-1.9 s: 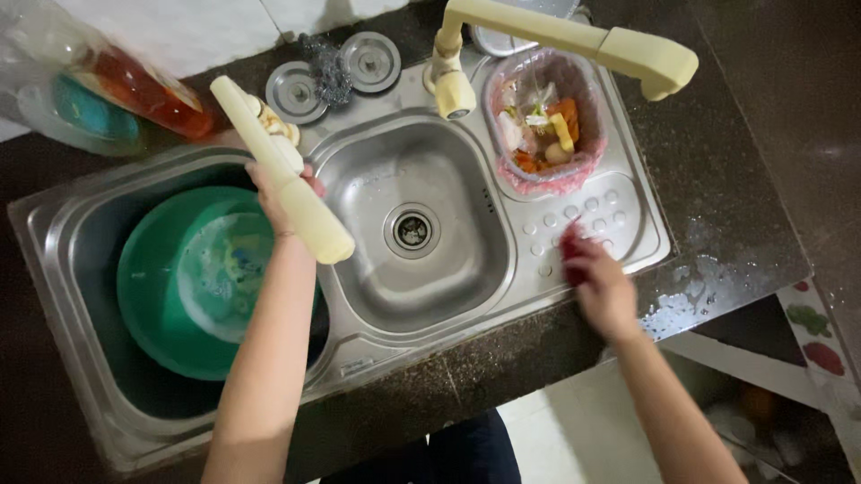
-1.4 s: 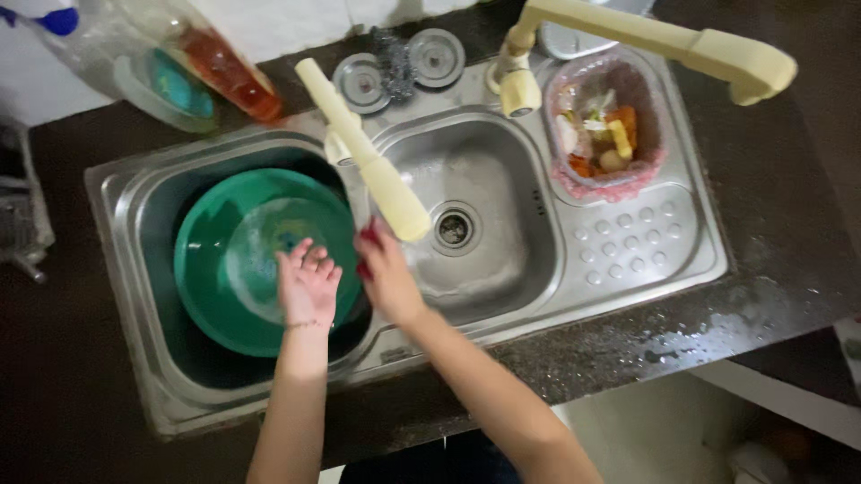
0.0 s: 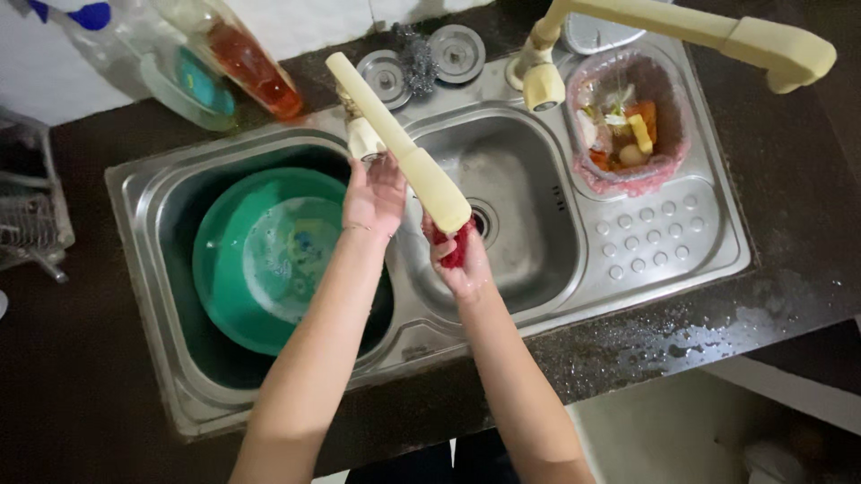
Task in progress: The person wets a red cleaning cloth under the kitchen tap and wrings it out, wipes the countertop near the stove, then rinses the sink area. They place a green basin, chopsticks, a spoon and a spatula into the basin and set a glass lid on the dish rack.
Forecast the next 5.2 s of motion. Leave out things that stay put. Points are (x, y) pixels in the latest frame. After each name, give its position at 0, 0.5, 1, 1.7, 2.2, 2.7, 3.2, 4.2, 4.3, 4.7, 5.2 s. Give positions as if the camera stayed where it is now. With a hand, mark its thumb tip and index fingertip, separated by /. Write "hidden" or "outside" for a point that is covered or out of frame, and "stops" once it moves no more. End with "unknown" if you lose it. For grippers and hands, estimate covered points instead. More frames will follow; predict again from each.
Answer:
red cleaning cloth: (455, 245) (473, 258) (455, 269) (474, 254) (486, 244) (455, 276) (784, 405) outside outside outside outside
left hand: (344, 150)/(377, 142) (376, 148)/(382, 143) (446, 228)/(478, 222) (475, 247)/(470, 250) (414, 287)/(399, 249) (385, 283)/(381, 264) (615, 321)/(612, 303) outside outside outside outside
right hand: (459, 210)/(437, 201) (481, 222)/(472, 245) (480, 254)/(479, 237) (484, 246)/(452, 249) (502, 210)/(488, 231) (456, 269)/(463, 266) (790, 426)/(790, 389) outside outside outside outside

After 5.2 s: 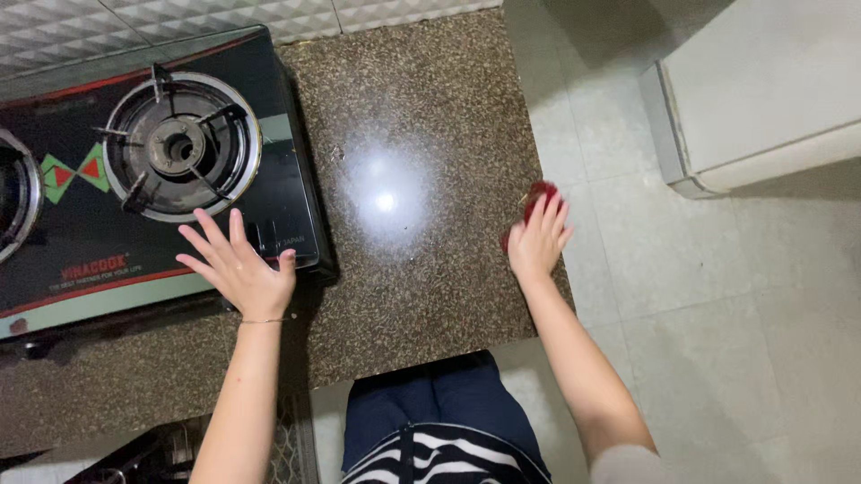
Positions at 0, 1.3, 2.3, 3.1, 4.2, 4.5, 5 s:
red cleaning cloth: (531, 210) (473, 161) (416, 134) (436, 150) (416, 137) (473, 219) (385, 286)
left hand: (289, 245)/(233, 210) (290, 224)/(230, 193) (292, 224)/(231, 192) (293, 221)/(236, 190) (289, 218)/(236, 190) (287, 214)/(237, 186) (190, 258)/(155, 230)
right hand: (515, 226)/(542, 194) (472, 187)/(477, 154) (430, 158)/(416, 130) (442, 151)/(439, 154) (433, 153)/(412, 127) (482, 256)/(471, 214) (400, 317)/(391, 292)

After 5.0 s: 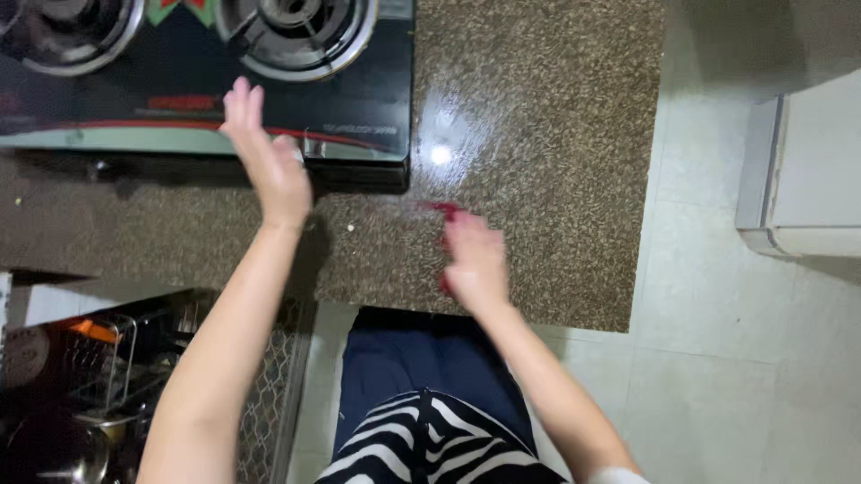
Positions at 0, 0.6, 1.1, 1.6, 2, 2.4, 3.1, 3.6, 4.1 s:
red cleaning cloth: (449, 231) (461, 230) (220, 203) (439, 250) (198, 217) outside (139, 150) outside (76, 123)
left hand: (284, 136)/(258, 94) (129, 328)/(130, 311) (47, 421)/(69, 400) (51, 327)/(78, 308) outside outside outside outside outside
right hand: (456, 267)/(453, 240) (456, 255)/(468, 218) (228, 231)/(214, 189) (433, 252)/(453, 229) (199, 242)/(200, 204) outside (136, 155)/(147, 125) outside (91, 147)/(69, 107)

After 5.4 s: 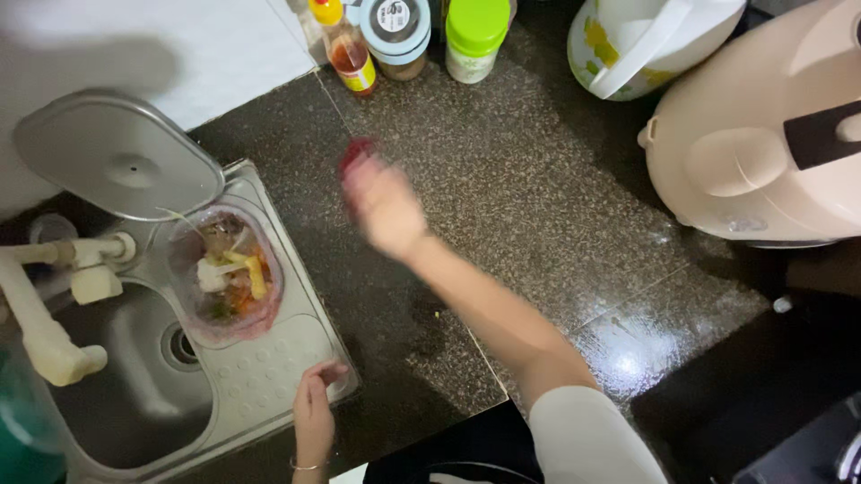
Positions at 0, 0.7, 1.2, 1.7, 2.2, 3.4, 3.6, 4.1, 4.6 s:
red cleaning cloth: (358, 168) (503, 253) (434, 301) (558, 170) (260, 176) (324, 358) (212, 391) (113, 400) outside
left hand: (314, 375)/(333, 366) (291, 417)/(312, 402) (241, 458)/(263, 438) (266, 429)/(287, 411) (250, 477)/(268, 454) outside outside outside outside
right hand: (373, 202)/(362, 170) (500, 290)/(497, 268) (456, 318)/(443, 292) (532, 185)/(556, 159) (286, 202)/(261, 185) (338, 390)/(316, 366) (234, 416)/(204, 394) (106, 403)/(100, 396) outside

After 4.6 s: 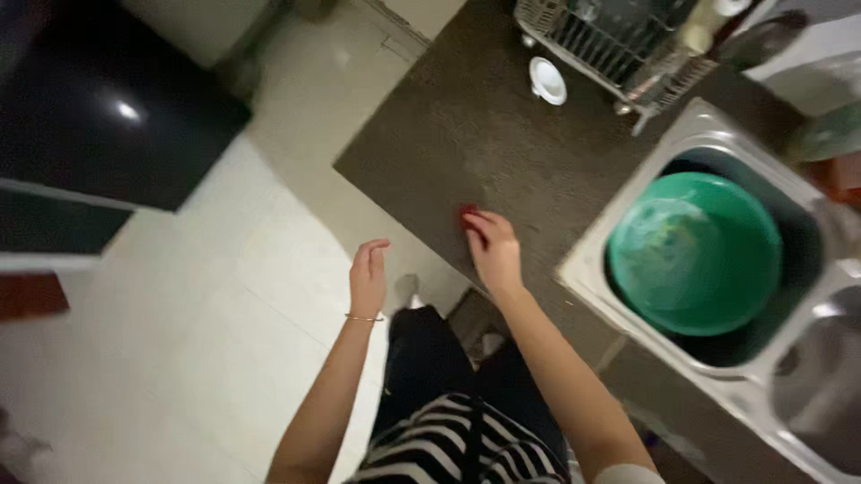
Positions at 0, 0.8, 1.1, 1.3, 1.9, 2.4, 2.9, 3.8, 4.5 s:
red cleaning cloth: (470, 219) (552, 213) (643, 333) (522, 232) (589, 334) (553, 274) (580, 261) (631, 236) (468, 83)
small white round lid: (548, 81) (548, 81) (548, 81) (548, 81) (548, 81) (548, 81) (556, 103) (493, 65) (434, 85)
left hand: (376, 251)/(384, 245) (397, 184)/(392, 159) (406, 195)/(394, 159) (398, 195)/(390, 161) (379, 189)/(375, 162) (391, 173)/(396, 158) (545, 105)/(539, 110) (456, 88)/(468, 78) (400, 110)/(408, 102)
right hand: (474, 233)/(472, 218) (533, 232)/(554, 210) (657, 324)/(665, 317) (508, 251)/(512, 236) (560, 349)/(585, 336) (544, 292)/(551, 276) (375, 169)/(386, 136) (630, 232)/(642, 226) (451, 102)/(465, 73)

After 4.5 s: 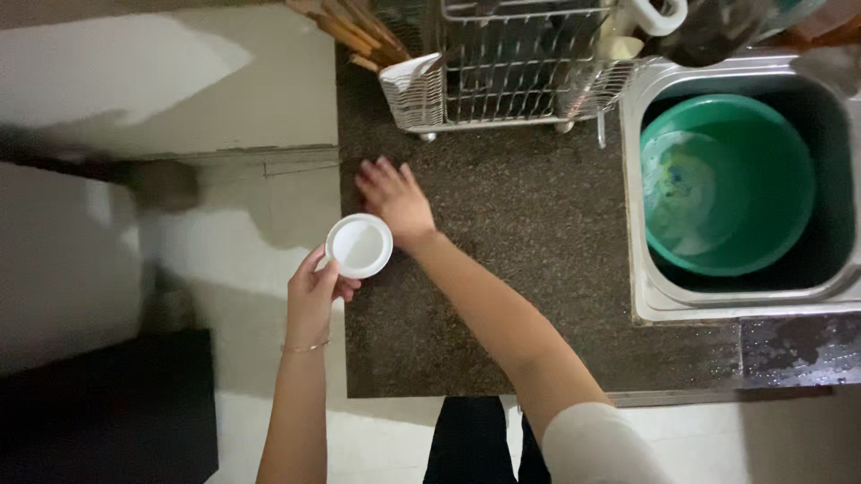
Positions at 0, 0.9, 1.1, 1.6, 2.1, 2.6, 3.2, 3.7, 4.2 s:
red cleaning cloth: (373, 180) (538, 236) (426, 237) (460, 156) (555, 154) (520, 241) (698, 268) (482, 268) (444, 313)
small white round lid: (359, 246) (452, 166) (409, 192) (363, 240) (436, 218) (499, 162) (510, 154) stops
left hand: (336, 261)/(334, 241) (423, 184)/(422, 167) (380, 208)/(378, 191) (333, 264)/(327, 245) (393, 235)/(388, 219) (459, 168)/(459, 154) (374, 253)/(373, 236) (361, 355)/(359, 320) (408, 355)/(405, 325)
right hand: (372, 209)/(362, 175) (541, 251)/(534, 232) (427, 263)/(414, 235) (462, 178)/(449, 149) (563, 180)/(555, 147) (523, 267)/(516, 244) (698, 272)/(695, 262) (493, 299)/(477, 276) (456, 358)/(445, 325)

